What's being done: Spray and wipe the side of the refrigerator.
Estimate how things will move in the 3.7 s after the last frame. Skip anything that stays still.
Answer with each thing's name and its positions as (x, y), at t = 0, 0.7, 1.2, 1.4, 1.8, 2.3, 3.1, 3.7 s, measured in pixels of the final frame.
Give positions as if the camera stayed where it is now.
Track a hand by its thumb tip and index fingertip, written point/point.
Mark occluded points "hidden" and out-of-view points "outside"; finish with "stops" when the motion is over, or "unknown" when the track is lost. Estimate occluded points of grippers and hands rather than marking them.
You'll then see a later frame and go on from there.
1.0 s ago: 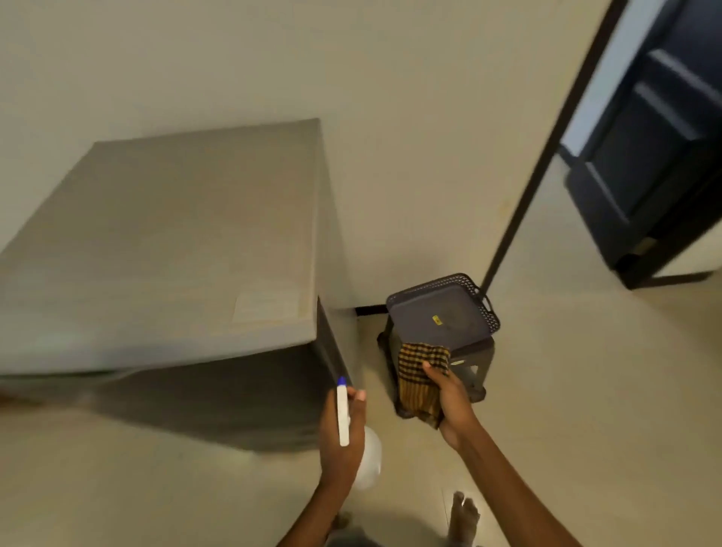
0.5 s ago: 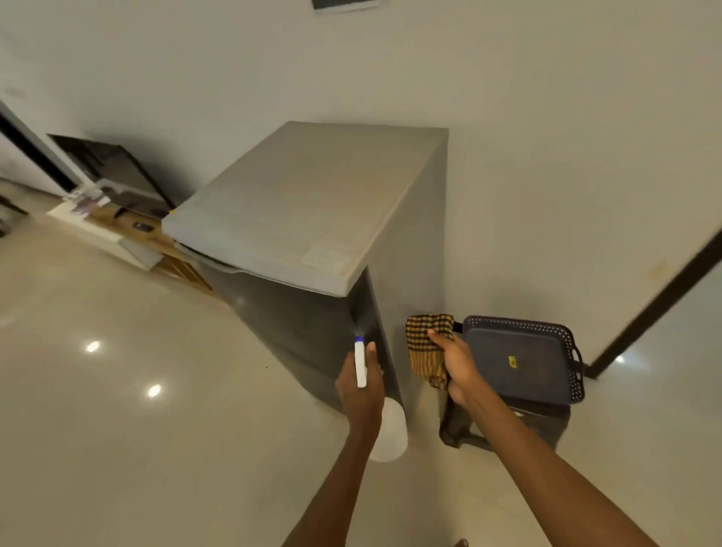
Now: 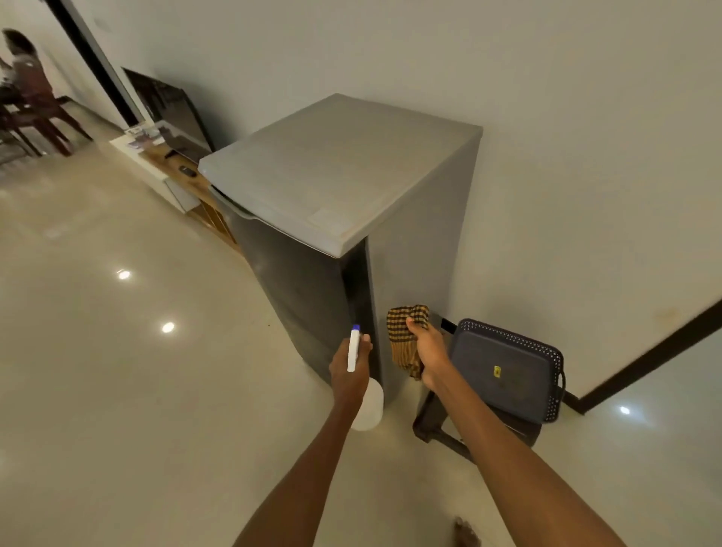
white spray bottle with blue nozzle: (363, 389) (389, 378) (377, 383) (380, 379) (383, 379) (381, 402) (386, 422) (379, 420)
orange and black checked cloth: (406, 338) (386, 256) (365, 267) (367, 266) (357, 259) (363, 309) (371, 356) (360, 336)
left hand: (365, 340)/(358, 340) (375, 336)/(372, 338) (363, 334)/(361, 344) (366, 335)/(362, 341) (369, 343)/(362, 342) (369, 367)/(368, 367) (377, 388)/(380, 390) (369, 391)/(375, 395)
right hand: (408, 321)/(407, 321) (377, 263)/(387, 237) (350, 299)/(342, 267) (373, 278)/(348, 281) (341, 285)/(338, 260) (354, 327)/(345, 315) (362, 369)/(355, 356) (348, 349)/(344, 339)

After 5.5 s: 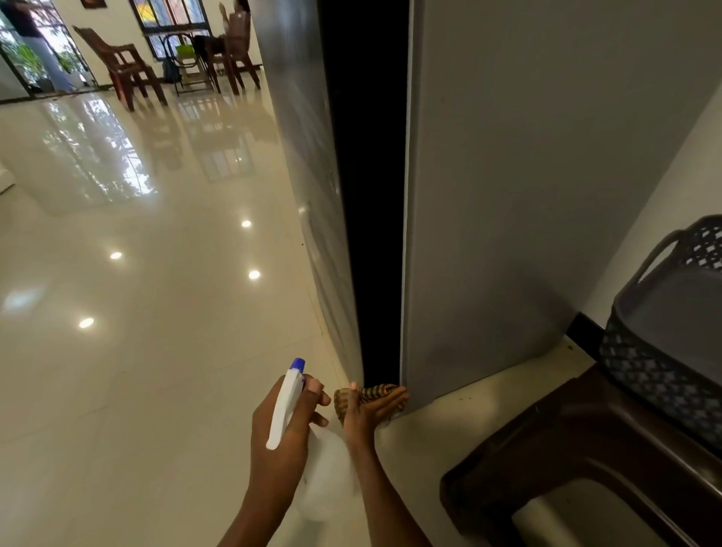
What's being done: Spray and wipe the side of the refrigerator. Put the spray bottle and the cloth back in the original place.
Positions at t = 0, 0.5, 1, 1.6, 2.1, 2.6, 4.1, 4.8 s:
white spray bottle with blue nozzle: hidden hidden (310, 462) (321, 375) (321, 244) (299, 88) (328, 403) (690, 177)
orange and black checked cloth: hidden hidden (369, 302) outside outside hidden (447, 422) outside

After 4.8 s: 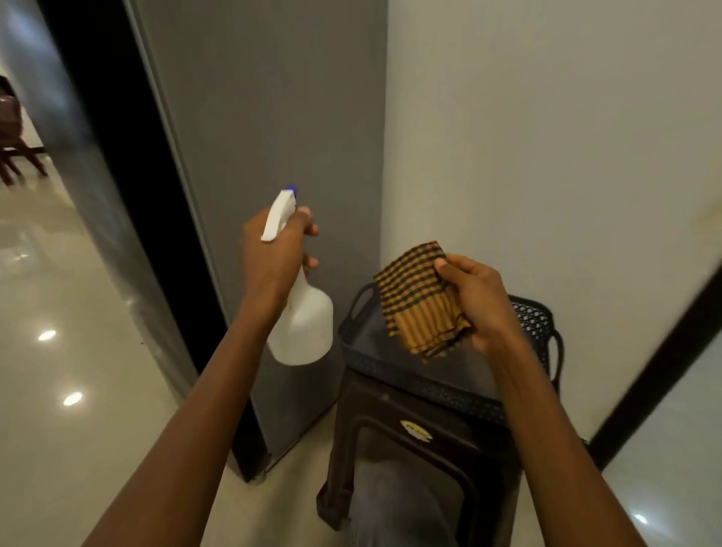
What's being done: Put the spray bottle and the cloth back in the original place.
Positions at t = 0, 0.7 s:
white spray bottle with blue nozzle: (298, 293) (395, 304)
orange and black checked cloth: (422, 300) (456, 354)
left hand: (308, 211)/(316, 218) (412, 240)/(414, 249)
right hand: (439, 267)/(429, 264) (487, 329)/(479, 318)

